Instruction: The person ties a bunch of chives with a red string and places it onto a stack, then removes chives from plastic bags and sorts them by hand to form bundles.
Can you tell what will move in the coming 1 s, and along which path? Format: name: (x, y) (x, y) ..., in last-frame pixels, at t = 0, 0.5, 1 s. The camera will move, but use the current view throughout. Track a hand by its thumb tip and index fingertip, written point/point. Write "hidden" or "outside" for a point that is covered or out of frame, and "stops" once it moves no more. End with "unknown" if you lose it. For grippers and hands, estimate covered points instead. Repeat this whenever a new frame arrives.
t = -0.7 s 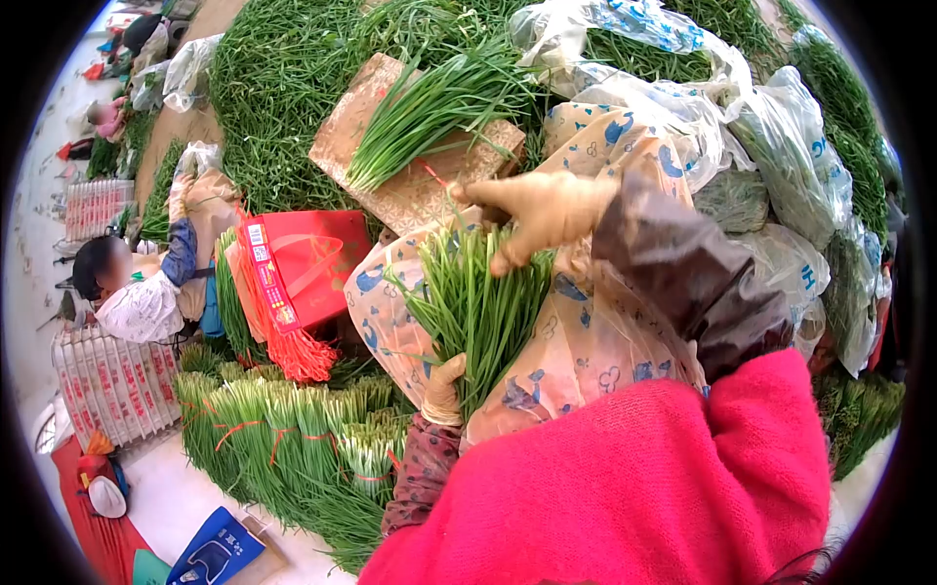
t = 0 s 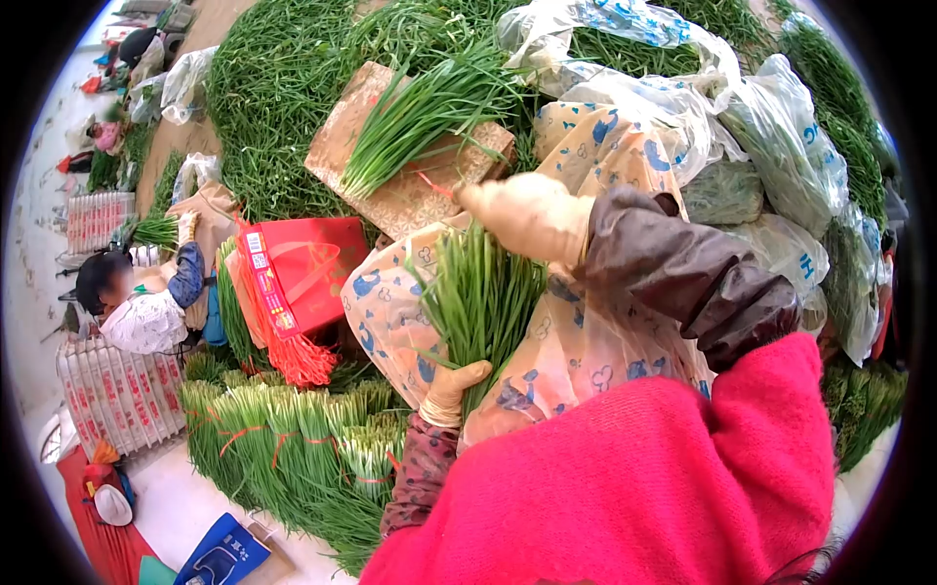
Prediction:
bunch of green chives: (480, 300) (462, 316) (468, 317)
left hand: (486, 366)/(481, 331) (454, 384)/(463, 345) (458, 381)/(460, 340)
right hand: (496, 216)/(482, 206) (456, 147)/(463, 121) (466, 245)/(464, 245)

